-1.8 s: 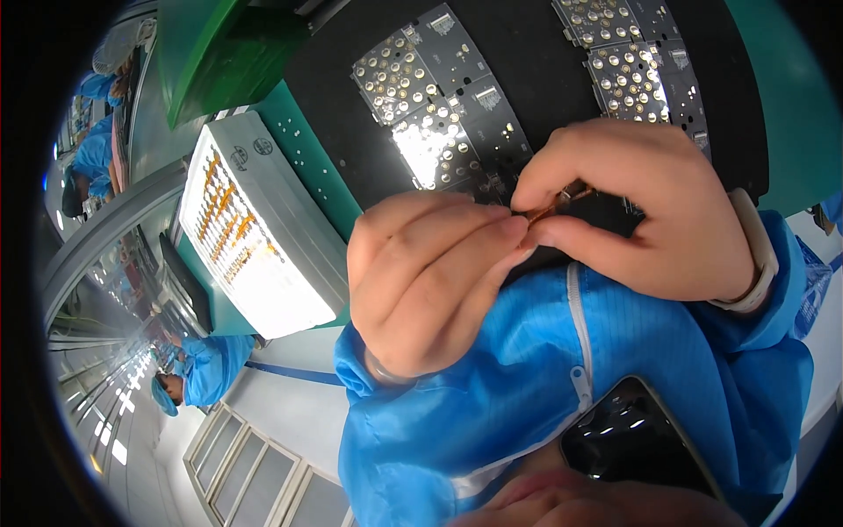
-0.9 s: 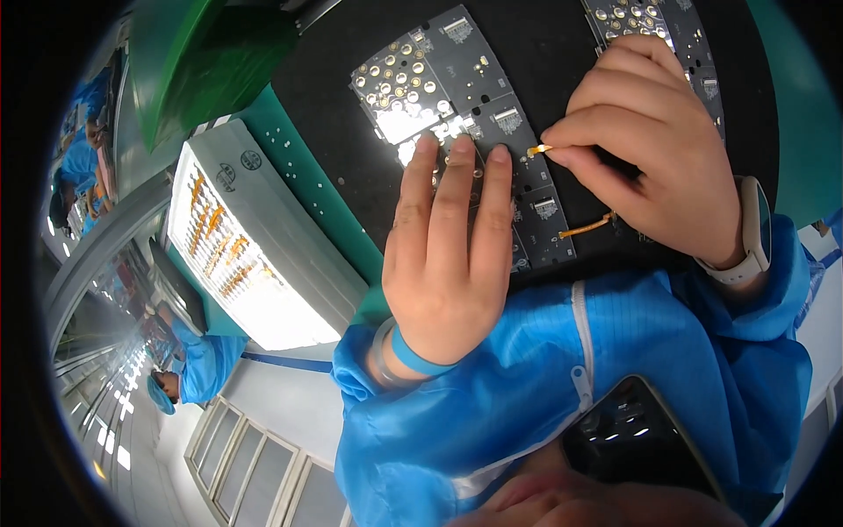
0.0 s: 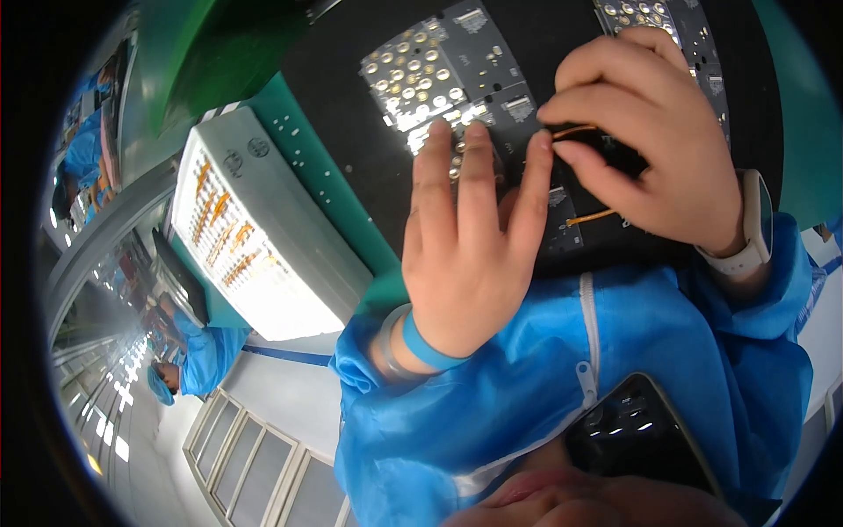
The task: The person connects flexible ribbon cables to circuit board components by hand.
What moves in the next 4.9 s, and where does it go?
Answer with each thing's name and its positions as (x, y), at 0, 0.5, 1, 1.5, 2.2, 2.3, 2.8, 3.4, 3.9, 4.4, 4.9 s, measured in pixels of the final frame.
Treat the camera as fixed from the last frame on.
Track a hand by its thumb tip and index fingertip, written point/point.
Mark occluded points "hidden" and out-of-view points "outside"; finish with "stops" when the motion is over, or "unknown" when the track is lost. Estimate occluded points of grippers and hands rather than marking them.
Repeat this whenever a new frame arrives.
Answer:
orange flex ribbon cable: (574, 130) (565, 111) stops
orange flex ribbon cable: hidden (264, 249) (328, 266) (510, 202) (493, 64) (493, 67) (490, 70) (503, 61) (512, 30) stops
left hand: (497, 186)/(535, 136) (244, 268)/(232, 265) (312, 287)/(293, 279) (488, 227)/(480, 204) (447, 144)/(443, 94) (453, 151)/(462, 83) (447, 152)/(469, 80) (457, 149)/(487, 75) (453, 129)/(490, 52) (249, 257)/(234, 255) (254, 241)/(245, 234)
right hand: (580, 136)/(563, 119) (584, 89)/(563, 81) (607, 163)/(569, 147) (544, 186)/(536, 182) (521, 58)/(531, 53) (522, 58)/(532, 57) (521, 62)/(530, 63) (530, 60)/(538, 57) (531, 23)/(529, 9) outside outside

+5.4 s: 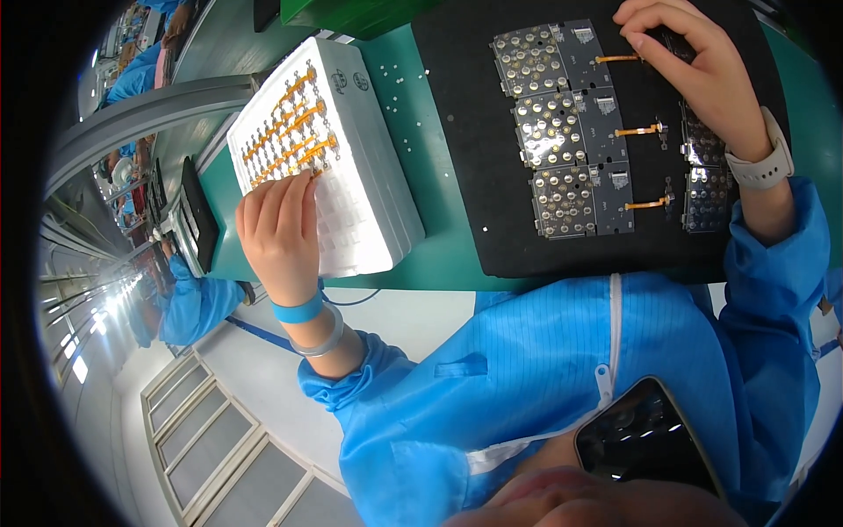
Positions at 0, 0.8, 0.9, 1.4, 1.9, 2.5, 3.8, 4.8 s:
orange flex ribbon cable: hidden hidden hidden hidden (645, 93) (699, 76) (706, 96) (715, 76)
bunch of orange flex ribbon cables: (311, 171) (469, 202) (544, 183) (648, 132) (702, 98) (727, 66) (744, 105) (748, 117)
left hand: (307, 186)/(302, 173) (420, 206)/(413, 187) (496, 191)/(497, 162) (592, 149)/(597, 113) (521, 115)/(552, 100) (657, 124)/(676, 82) (645, 129)/(679, 83) (670, 125)/(698, 92)
right hand: (635, 39)/(639, 35) (642, 18)/outside (632, 98)/(597, 0) (658, 157)/(625, 145) (682, 83)/(675, 90) (703, 68)/(711, 86) (709, 97)/(724, 113) (739, 120)/(725, 118)

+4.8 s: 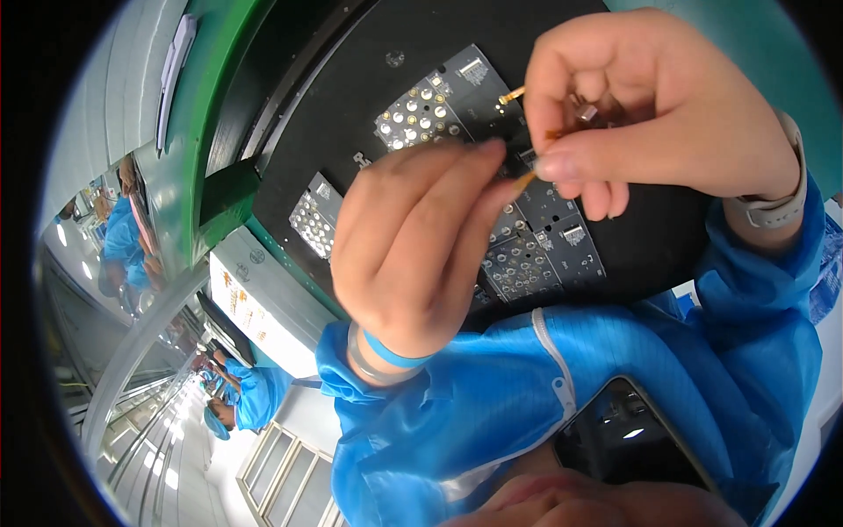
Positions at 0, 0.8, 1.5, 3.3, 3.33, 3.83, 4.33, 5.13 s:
orange flex ribbon cable: (529, 177) (546, 171) (559, 181) (584, 144) stops
bunch of orange flex ribbon cables: (585, 117) (589, 133) (606, 143) (594, 222) (594, 219) (584, 221) (582, 224) (615, 195)
black tray with circuit board panels: (441, 152) (441, 152) (441, 152) (441, 152) (441, 152) (441, 152) (441, 152) (461, 191)
left hand: (486, 182)/(483, 139) (441, 210)/(448, 173) (505, 232)/(526, 178) (559, 289)/(562, 259) (561, 285)/(563, 251) (544, 265)/(565, 228) (541, 273)/(564, 229) (330, 270)/(304, 256)
right hand: (553, 148)/(546, 141) (562, 175)/(584, 181) (570, 175)/(601, 187) (616, 233)/(633, 237) (613, 228)/(631, 232) (600, 228)/(621, 233) (600, 230)/(624, 235) (674, 96)/(682, 92)

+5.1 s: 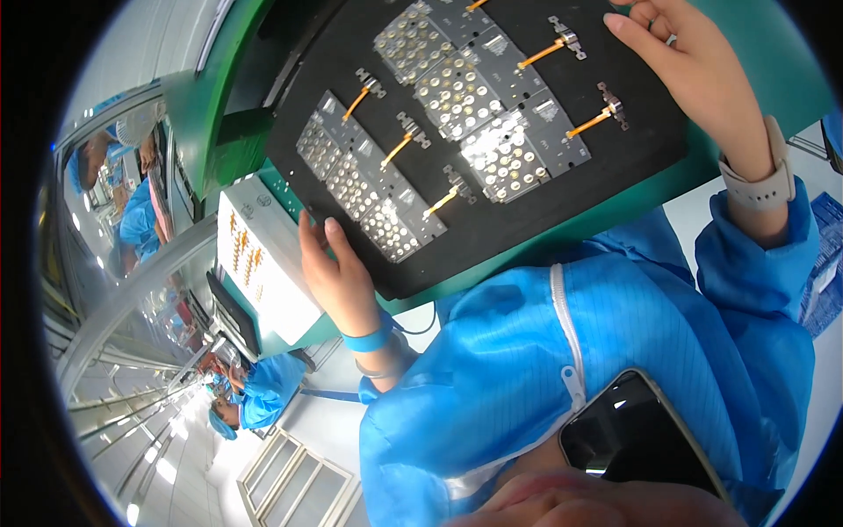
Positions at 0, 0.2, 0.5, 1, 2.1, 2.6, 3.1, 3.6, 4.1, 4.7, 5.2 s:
black tray with circuit board panels: (448, 132) (468, 126) (656, 94) (798, 80) (788, 55) (788, 55) hidden hidden hidden hidden hidden
orange flex ribbon cable: hidden hidden hidden hidden hidden hidden hidden hidden hidden (449, 242) (472, 208)
bunch of orange flex ribbon cables: hidden hidden hidden hidden hidden hidden (264, 287) (269, 311) (406, 245) (487, 222) (512, 180)
left hand: (331, 225)/(308, 214) (307, 238)/(289, 219) (344, 226)/(318, 147) (503, 202)/(405, 137) (485, 228)/(391, 175) (288, 289)/(266, 283) (274, 283)/(265, 280) (254, 328)/(248, 327) (386, 266)/(370, 256) (444, 261)/(438, 240) (460, 257)/(448, 221)
right hand: (619, 22)/(628, 21) (633, 6)/(641, 16) unknown

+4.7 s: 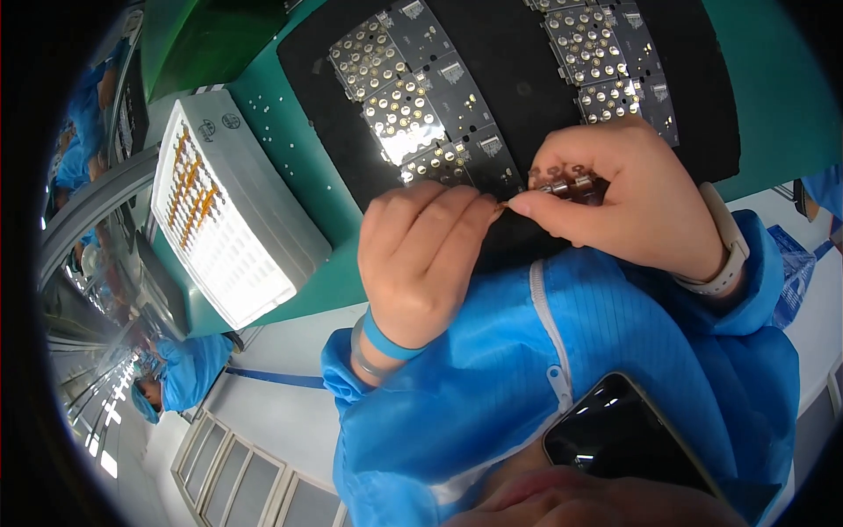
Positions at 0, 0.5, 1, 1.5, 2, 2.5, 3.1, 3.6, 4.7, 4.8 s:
orange flex ribbon cable: (507, 203) (528, 167) (527, 166) (527, 164) (525, 165) (515, 156) stops
orange flex ribbon cable: hidden hidden hidden hidden hidden hidden (513, 181) (496, 103) (496, 96) (496, 96)
bunch of orange flex ribbon cables: (564, 187) (578, 150) (578, 150) (578, 149) (577, 150) (596, 156) (548, 135) (553, 69) (568, 55) (550, 49)
left hand: (474, 228)/(482, 199) (486, 227)/(490, 180) unknown
right hand: (523, 200)/(543, 190) (543, 161)/(561, 162) (543, 161)/(558, 161) (541, 163)/(557, 163) (542, 164)/(557, 167) (569, 175)/(584, 175) (516, 157)/(515, 160) (503, 91)/(527, 100) (548, 68)/(556, 66) (531, 62)/(534, 61)

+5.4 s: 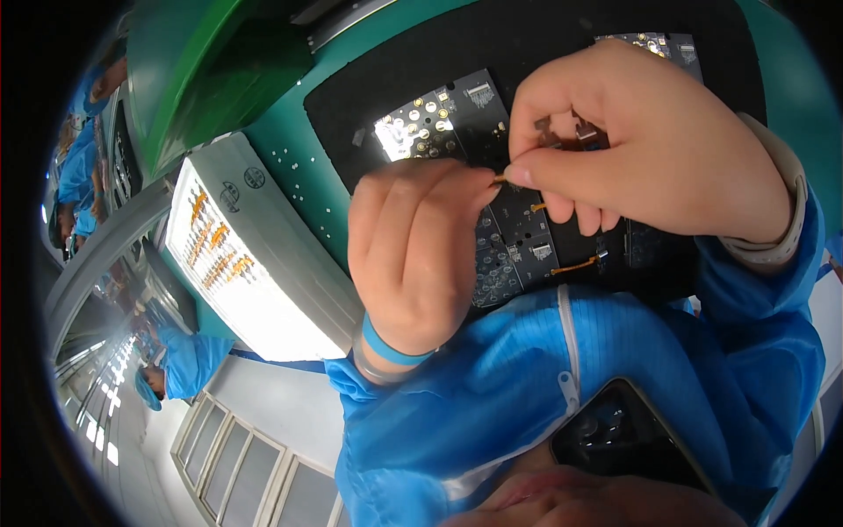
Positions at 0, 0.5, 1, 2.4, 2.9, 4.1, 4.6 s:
orange flex ribbon cable: (502, 179) (506, 125) stops
bunch of orange flex ribbon cables: (569, 136) (577, 94) (582, 100) (658, 157) (662, 83) (668, 82) (705, 69)
left hand: (469, 192)/(474, 172) (364, 175)/(356, 155) (471, 190)/(482, 129) (592, 162)/(627, 146) (626, 125)/(646, 77) (603, 125)/(662, 82) (380, 245)/(378, 215)
right hand: (506, 179)/(534, 189) (520, 117)/(548, 128) (525, 122)/(553, 133) (752, 207)/(727, 206) (686, 74)/(695, 102) (696, 70)/(694, 83) (781, 43)/(747, 28)

